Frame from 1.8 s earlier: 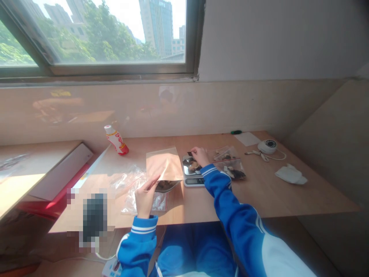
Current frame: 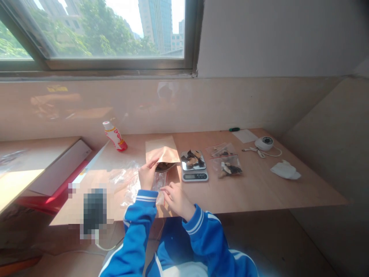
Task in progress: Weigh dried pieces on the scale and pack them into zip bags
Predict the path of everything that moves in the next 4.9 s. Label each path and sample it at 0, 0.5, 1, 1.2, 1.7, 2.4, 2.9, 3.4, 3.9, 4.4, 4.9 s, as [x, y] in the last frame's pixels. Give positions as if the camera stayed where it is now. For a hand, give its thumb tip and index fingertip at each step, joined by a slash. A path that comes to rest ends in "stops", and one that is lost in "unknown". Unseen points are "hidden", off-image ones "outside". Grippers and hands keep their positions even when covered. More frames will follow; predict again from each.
clear zip bag with red seal: [157, 187] [157, 187] [157, 188] [158, 188] [162, 191] [181, 191] [178, 191] [172, 181] [175, 183] [178, 186] [176, 187]
blackish dried piece: [201, 165] [201, 165] [201, 165] [201, 165] [201, 165] [201, 165] [201, 165] [201, 165] [203, 162] [183, 167] hidden
left hand: [158, 163]/[158, 159] [150, 174]/[152, 170] [164, 188]/[164, 190] [166, 187]/[167, 187] [167, 184]/[167, 185] [182, 187]/[181, 173] [170, 184]/[171, 183] [163, 174]/[161, 172] [168, 175]/[165, 175] [172, 177]/[170, 176] [170, 178]/[167, 179]
right hand: [165, 192]/[159, 189] [171, 200]/[166, 202] [174, 194]/[169, 195] [176, 192]/[171, 194] [177, 192]/[173, 190] [186, 182]/[177, 182] [192, 177]/[184, 182] [201, 165]/[200, 159] [203, 165]/[202, 163] [191, 163]/[188, 159] [189, 168]/[188, 162]

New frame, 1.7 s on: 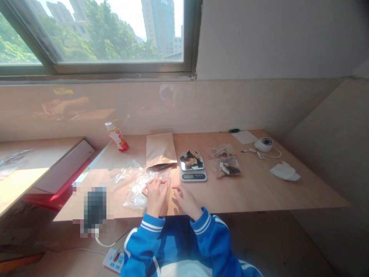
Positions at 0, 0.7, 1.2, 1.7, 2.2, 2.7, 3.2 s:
clear zip bag with red seal: [160, 190] [178, 190] [176, 189] [170, 179] [173, 182] [176, 185] [174, 185]
blackish dried piece: [200, 165] [200, 165] [200, 165] [200, 165] [202, 163] [181, 166] hidden
left hand: [166, 184]/[166, 184] [180, 186]/[179, 172] [168, 183]/[169, 182] [162, 173]/[159, 171] [167, 174]/[164, 174] [171, 176]/[169, 176] [168, 177]/[165, 179]
right hand: [176, 191]/[171, 189] [183, 181]/[175, 182] [190, 176]/[183, 182] [200, 166]/[199, 159] [202, 165]/[201, 163] [188, 162]/[186, 159] [188, 168]/[188, 162]

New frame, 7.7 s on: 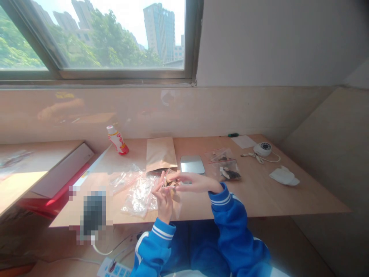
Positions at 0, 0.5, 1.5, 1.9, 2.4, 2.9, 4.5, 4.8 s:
clear zip bag with red seal: [171, 190] [169, 189] [185, 192] [189, 188] [192, 189] [190, 189] [187, 188] [187, 188]
right hand: [176, 191]/[167, 184] [176, 193]/[181, 168] [205, 176]/[195, 177] [207, 175]/[205, 177] [214, 176]/[210, 177] [211, 176]/[207, 177] [204, 179]/[200, 175] [202, 181]/[198, 180]

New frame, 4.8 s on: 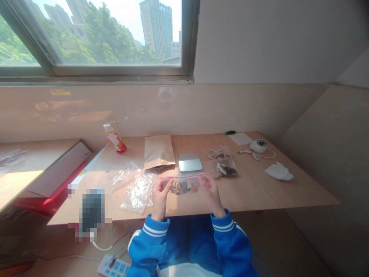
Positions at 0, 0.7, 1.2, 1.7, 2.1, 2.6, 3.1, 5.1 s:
clear zip bag with red seal: [184, 185] [185, 186] [184, 186] [184, 187] [185, 187] [185, 189] [185, 189] [196, 185]
left hand: [172, 180]/[172, 182] [175, 181]/[175, 180] [176, 182]/[175, 178] [178, 183]/[178, 182] [179, 182]/[179, 182] [183, 185]/[184, 185] [182, 183]/[182, 184] unknown
right hand: [199, 177]/[195, 176] [198, 177]/[196, 178] [199, 177]/[196, 173] [193, 179]/[191, 180] [194, 179]/[193, 179] [191, 183]/[189, 181] [190, 181]/[190, 182] [218, 170]/[205, 179]

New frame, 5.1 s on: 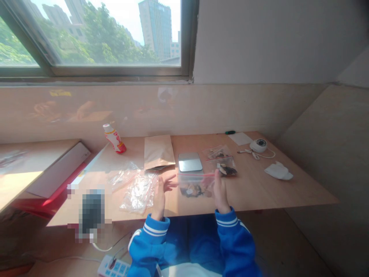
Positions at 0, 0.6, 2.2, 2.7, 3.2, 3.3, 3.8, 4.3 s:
brown kraft paper pouch: [159, 153] [159, 153] [164, 160] [163, 161] [163, 161] stops
clear zip bag with red seal: [197, 185] [228, 176] [226, 172] stops
pair of flat dried pieces: hidden hidden hidden hidden hidden hidden [164, 179] [190, 166]
right hand: [218, 170]/[205, 179] [231, 171]/[242, 168] [166, 177]/[162, 178] unknown

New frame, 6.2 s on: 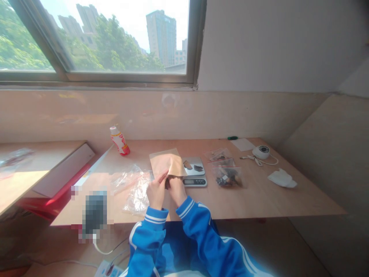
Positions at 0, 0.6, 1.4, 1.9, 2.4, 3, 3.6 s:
tan dried piece: hidden [190, 170] [186, 163] stops
curved dark dried piece: hidden hidden hidden hidden hidden [164, 184] [195, 158]
left hand: [165, 177]/[167, 171] [158, 175]/[160, 169] [158, 176]/[161, 170] [162, 180]/[164, 172] [162, 180]/[164, 173] [161, 175]/[162, 169] [157, 172]/[159, 167]

